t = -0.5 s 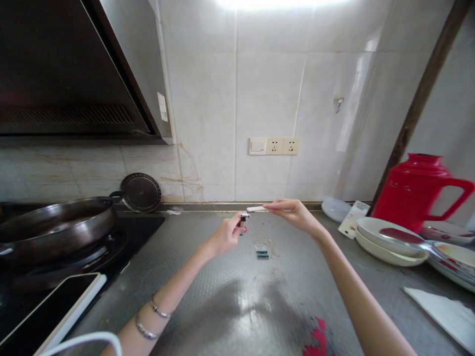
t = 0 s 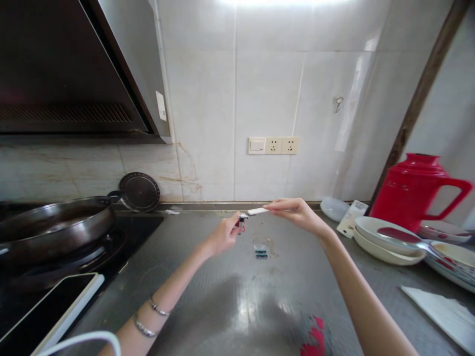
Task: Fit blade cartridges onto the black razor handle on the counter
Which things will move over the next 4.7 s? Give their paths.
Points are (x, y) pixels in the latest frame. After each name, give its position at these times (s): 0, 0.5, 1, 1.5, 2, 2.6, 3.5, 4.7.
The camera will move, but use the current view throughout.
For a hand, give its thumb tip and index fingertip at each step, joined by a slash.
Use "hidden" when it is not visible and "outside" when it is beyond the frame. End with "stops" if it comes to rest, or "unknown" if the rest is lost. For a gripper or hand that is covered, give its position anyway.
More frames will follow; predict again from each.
white toothbrush: (271, 209) (265, 209) (267, 208) (261, 209) (263, 208) stops

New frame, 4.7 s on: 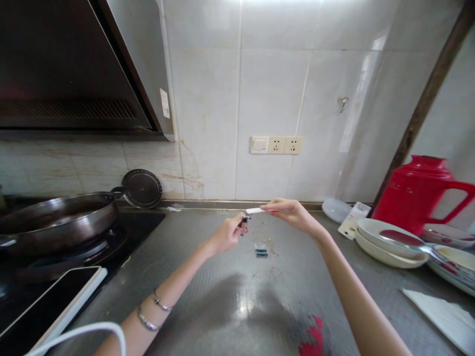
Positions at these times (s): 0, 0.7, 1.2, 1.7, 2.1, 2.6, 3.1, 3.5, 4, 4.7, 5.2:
black and silver razor handle: (243, 224) (243, 223) (241, 222) (237, 217) (237, 219) (238, 218) (237, 218) (238, 222) (240, 225) stops
white toothbrush: (269, 209) (269, 209) (273, 207) (267, 204) (263, 213) (267, 211) (274, 209) (264, 219) (262, 214) (266, 218) (266, 223)
left hand: (244, 230)/(250, 228) (243, 228)/(247, 228) (243, 228)/(246, 226) (243, 222)/(241, 214) (243, 223)/(241, 217) (242, 228)/(244, 218) (239, 227)/(241, 221) (241, 229)/(245, 222) (243, 231)/(247, 224) stops
right hand: (270, 213)/(259, 209) (271, 213)/(260, 209) (275, 211)/(265, 207) (266, 206)/(257, 200) (260, 213)/(254, 217) (265, 213)/(262, 217) (273, 210)/(269, 215) (261, 220)/(263, 228) (260, 216)/(262, 226) (265, 218)/(266, 228) (265, 223)/(267, 234)

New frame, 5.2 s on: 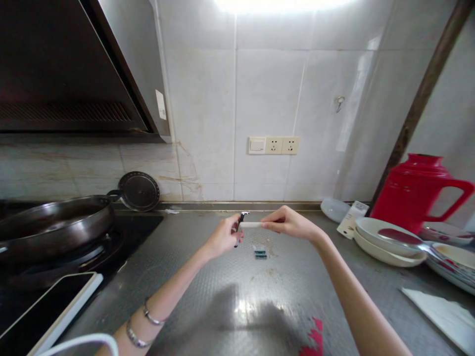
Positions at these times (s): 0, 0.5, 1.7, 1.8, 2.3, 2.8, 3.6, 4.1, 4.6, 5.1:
white toothbrush: (263, 224) (272, 216) (271, 225) (271, 222) (273, 222) (278, 213) (265, 220) (265, 210) (262, 215) (262, 217)
left hand: (242, 234)/(246, 228) (247, 234)/(249, 228) (247, 235)/(249, 229) (247, 235)/(250, 229) (247, 236)/(249, 230) (250, 237)/(248, 231) (246, 221)/(248, 233) (244, 219)/(247, 230) stops
right hand: (263, 225)/(265, 235) (274, 219)/(279, 230) (271, 225)/(279, 236) (272, 223)/(278, 234) (273, 224)/(283, 235) (277, 214)/(287, 226) (264, 221)/(273, 232) (265, 212)/(263, 221) (261, 217)/(263, 227) (261, 216)/(270, 229)

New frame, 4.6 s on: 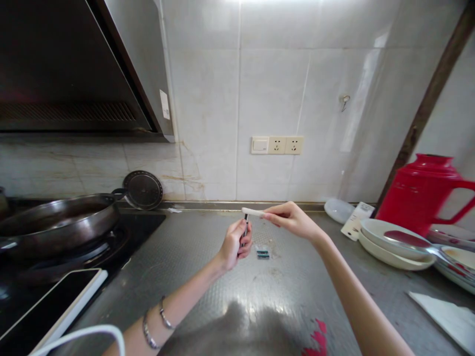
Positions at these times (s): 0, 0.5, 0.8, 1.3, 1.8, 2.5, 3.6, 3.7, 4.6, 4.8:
black and silver razor handle: (244, 231) (242, 232) (243, 232) (243, 232) (244, 232) (244, 228) (238, 221) (240, 222) (242, 224) (244, 223)
white toothbrush: (265, 215) (265, 217) (265, 215) (264, 216) (267, 215) (268, 211) (270, 202) (269, 202) (251, 239) (253, 236)
right hand: (264, 216)/(266, 226) (264, 216)/(273, 229) (264, 215)/(269, 228) (263, 217)/(267, 229) (266, 214)/(267, 224) (267, 213)/(271, 224) (265, 197)/(261, 202) (267, 199)/(261, 202) (250, 227)/(251, 242) (249, 225)/(249, 238)

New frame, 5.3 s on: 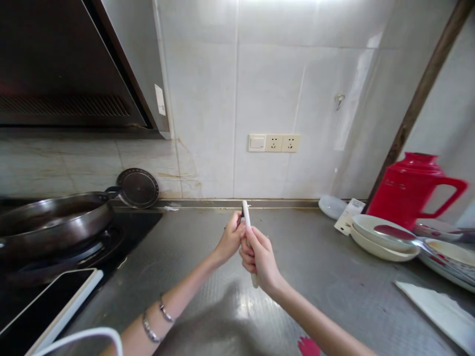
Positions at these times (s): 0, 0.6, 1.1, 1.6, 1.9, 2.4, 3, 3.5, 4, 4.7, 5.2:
black and silver razor handle: (242, 220) (243, 220) (243, 222) (242, 223) (241, 224) (239, 223) (241, 223) (240, 223) (237, 222) (244, 235) (244, 238)
white toothbrush: (250, 240) (252, 245) (253, 236) (252, 240) (256, 234) (249, 240) (255, 233) (249, 240) (257, 204) (263, 208) (262, 209)
left hand: (248, 221)/(246, 221) (248, 220)/(247, 221) (248, 221)/(247, 222) (249, 221)/(247, 222) (248, 220)/(245, 222) (246, 219)/(243, 220) (248, 220)/(245, 223) (247, 221)/(244, 221) (246, 215)/(243, 216) (252, 229)/(250, 231) (255, 231)/(248, 233)
right hand: (248, 229)/(248, 242) (249, 232)/(248, 246) (249, 225)/(251, 239) (249, 224)/(250, 239) (252, 224)/(252, 237) (246, 228)/(246, 242) (251, 224)/(251, 238) (246, 230)/(244, 243) (256, 204)/(255, 211) (254, 209)/(256, 214) (253, 209)/(255, 216)

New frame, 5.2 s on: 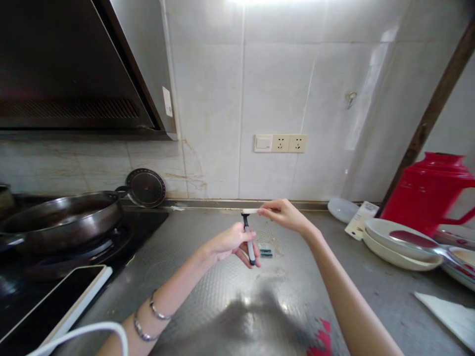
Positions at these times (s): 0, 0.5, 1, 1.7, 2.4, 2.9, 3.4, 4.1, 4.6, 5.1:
black and silver razor handle: (249, 240) (249, 240) (249, 242) (252, 245) (253, 248) (253, 247) (247, 225) (234, 215) stops
white toothbrush: (268, 211) (268, 210) (270, 214) (274, 218) (272, 217) (275, 212) (279, 208) (288, 199) (279, 198) (257, 259)
left hand: (261, 234)/(254, 235) (262, 237)/(256, 237) (259, 240)/(256, 238) (264, 243)/(260, 240) (263, 245)/(261, 243) (262, 245)/(259, 242) (255, 227)/(252, 227) (243, 213)/(238, 210) stops
right hand: (259, 211)/(260, 218) (259, 210)/(264, 219) (261, 214)/(267, 223) (269, 219)/(274, 228) (267, 219)/(271, 228) (268, 213)/(273, 222) (274, 207)/(276, 217) (278, 194)/(270, 189) (273, 194)/(277, 209) (255, 243)/(257, 247)

